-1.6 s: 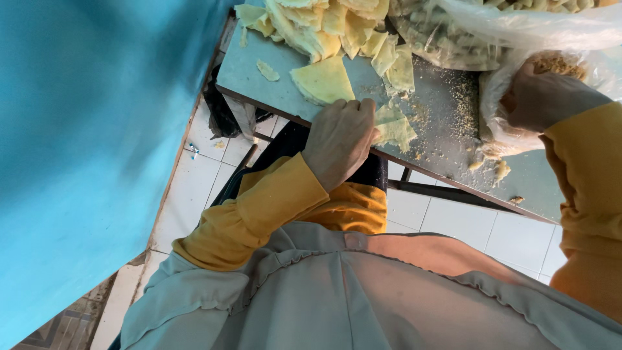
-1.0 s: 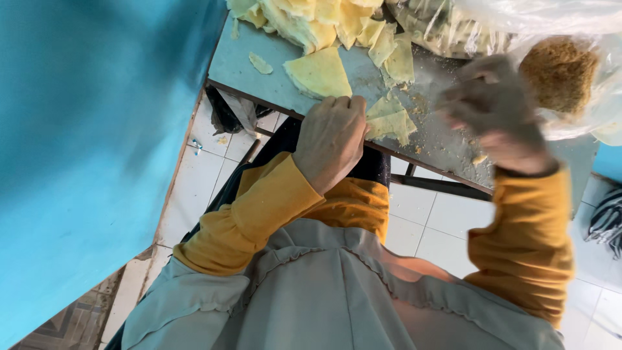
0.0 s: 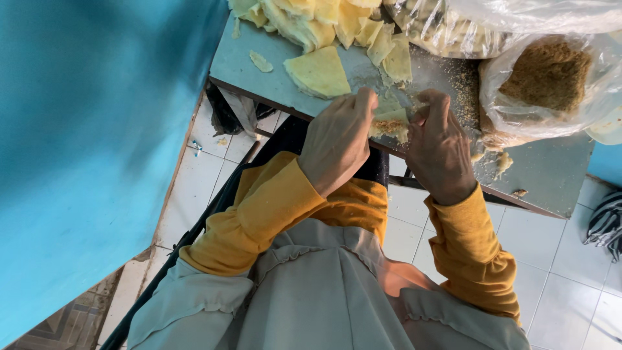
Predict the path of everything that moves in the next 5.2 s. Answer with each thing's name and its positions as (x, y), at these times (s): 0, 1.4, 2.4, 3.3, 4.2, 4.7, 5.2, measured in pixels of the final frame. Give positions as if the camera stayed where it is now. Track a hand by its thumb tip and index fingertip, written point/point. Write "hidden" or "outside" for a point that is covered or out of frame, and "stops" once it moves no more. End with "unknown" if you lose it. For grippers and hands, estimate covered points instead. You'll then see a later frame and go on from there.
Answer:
pale yellow pastry wrapper: (390, 115) (389, 112) (388, 105) (391, 100) (388, 101) (389, 90) hidden
left hand: (365, 119)/(368, 108) (381, 125)/(378, 117) (373, 107)/(374, 99) (370, 102)/(373, 96) (357, 119)/(349, 109) (371, 88)/(367, 47) (296, 56)/(316, 20)
right hand: (417, 122)/(425, 96) (392, 138)/(398, 106) (391, 111)/(396, 75) (407, 101)/(405, 69) (376, 126)/(397, 85) (417, 96)/(427, 46) unknown

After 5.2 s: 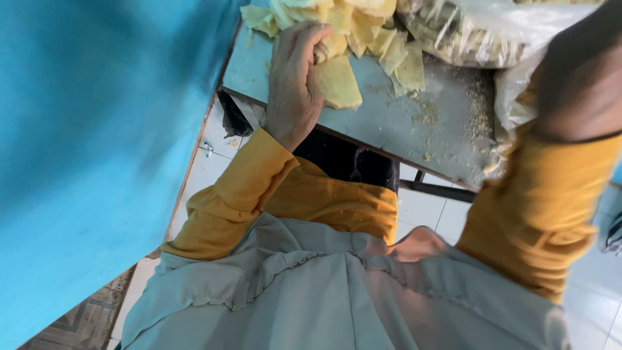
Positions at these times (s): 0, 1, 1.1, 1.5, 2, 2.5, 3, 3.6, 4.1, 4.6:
pale yellow pastry wrapper: hidden (490, 57) (441, 83) (401, 132) stops
left hand: (307, 63)/(328, 28) (338, 90)/(344, 76) (349, 104)/(354, 82) (377, 153)/(379, 142) (374, 157)/(380, 142) (377, 155)/(380, 140) stops

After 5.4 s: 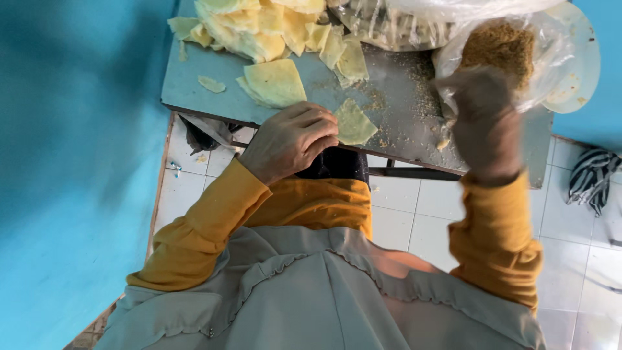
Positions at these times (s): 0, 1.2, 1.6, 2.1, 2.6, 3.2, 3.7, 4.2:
pale yellow pastry wrapper: (354, 123) (352, 126) (353, 121) (355, 118) (355, 119) (354, 111) (355, 110) (358, 106)
left hand: (335, 143)/(330, 134) (339, 141)/(332, 135) (340, 140)/(333, 134) (332, 138)/(336, 132) (342, 145)/(346, 125) (345, 131)/(347, 122) (347, 128)/(346, 118) (345, 116)/(347, 108)
right hand: (454, 94)/(431, 94) (357, 122)/(361, 107) (366, 141)/(368, 128) (360, 139)/(360, 135) (380, 138)/(392, 121) (360, 127)/(369, 93) (362, 128)/(364, 98) (364, 113)/(378, 87)

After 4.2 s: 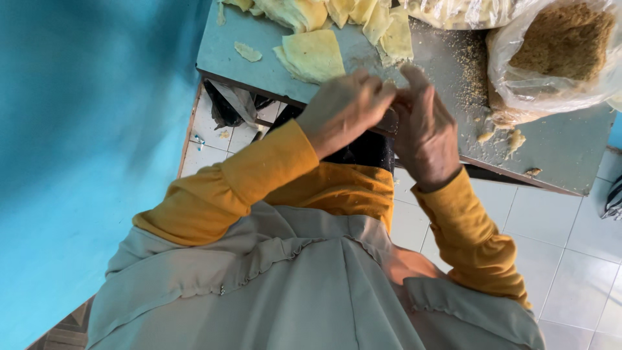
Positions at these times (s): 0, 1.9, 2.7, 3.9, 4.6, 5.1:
pale yellow pastry wrapper: hidden hidden (332, 45) (394, 113) stops
small stack of yellow pastry wrappers: (312, 56) (317, 58) (329, 68) (322, 56) stops
left hand: (378, 100)/(381, 91) (282, 26)/outside (310, 51)/(310, 0) (395, 109)/(397, 85) (401, 111)/(401, 84) (397, 109)/(389, 99)
right hand: (399, 98)/(421, 68) outside (364, 40)/(371, 17) (415, 110)/(434, 82) (421, 114)/(439, 87) (424, 119)/(436, 92)

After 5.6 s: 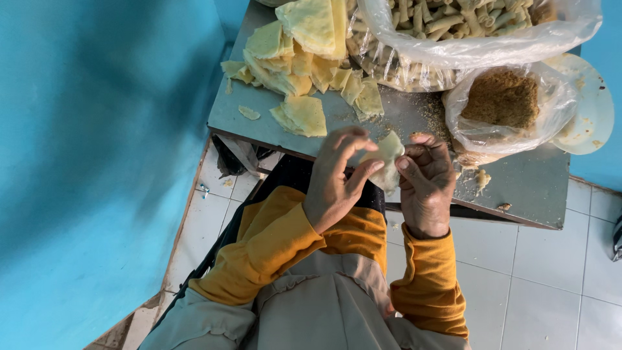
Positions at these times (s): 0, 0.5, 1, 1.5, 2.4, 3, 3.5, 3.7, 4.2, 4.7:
pale yellow pastry wrapper: (386, 161) (375, 155) (373, 154) (375, 155) (377, 157) (377, 129) (365, 153) stops
left hand: (378, 161)/(369, 148) (379, 167)/(380, 166) (381, 165)/(380, 169) (377, 169)/(377, 162) (373, 167)/(365, 161) (319, 102)/(313, 70) (347, 179)/(347, 161) (345, 178)/(344, 161) (348, 174)/(353, 162) (349, 176)/(355, 162)
right hand: (403, 160)/(417, 139) (404, 161)/(422, 142) (391, 172)/(415, 148) (384, 174)/(405, 150) (388, 166)/(406, 145) (379, 134)/(389, 114) (479, 207)/(463, 181) (472, 218)/(452, 186) (447, 184)/(411, 159) (389, 154)/(369, 130)

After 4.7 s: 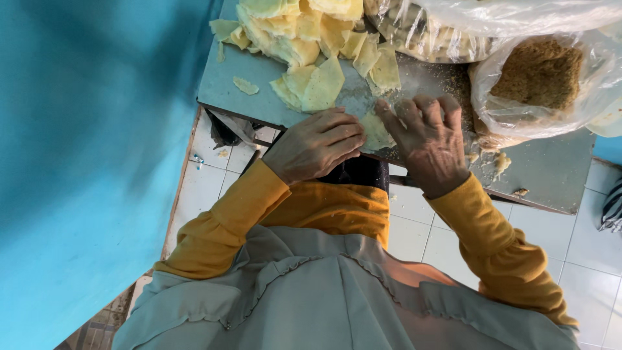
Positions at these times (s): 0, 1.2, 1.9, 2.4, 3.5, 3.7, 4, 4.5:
pale yellow pastry wrapper: (375, 131) (379, 129) (377, 128) (369, 130) (382, 123) (382, 120) (380, 108) (382, 109)
left hand: (355, 153)/(362, 139) (355, 153)/(361, 139) (350, 132)/(349, 123) (356, 139)/(347, 127) (371, 149)/(382, 131) (375, 139)/(377, 131) (366, 127)/(373, 113) (365, 121)/(370, 113)
right hand: (398, 130)/(379, 103) (425, 152)/(397, 149) (498, 54)/(518, 59) (376, 129)/(384, 117) (405, 130)/(402, 107) (391, 142)/(392, 114) (380, 116)/(384, 94) (390, 118)/(391, 102)

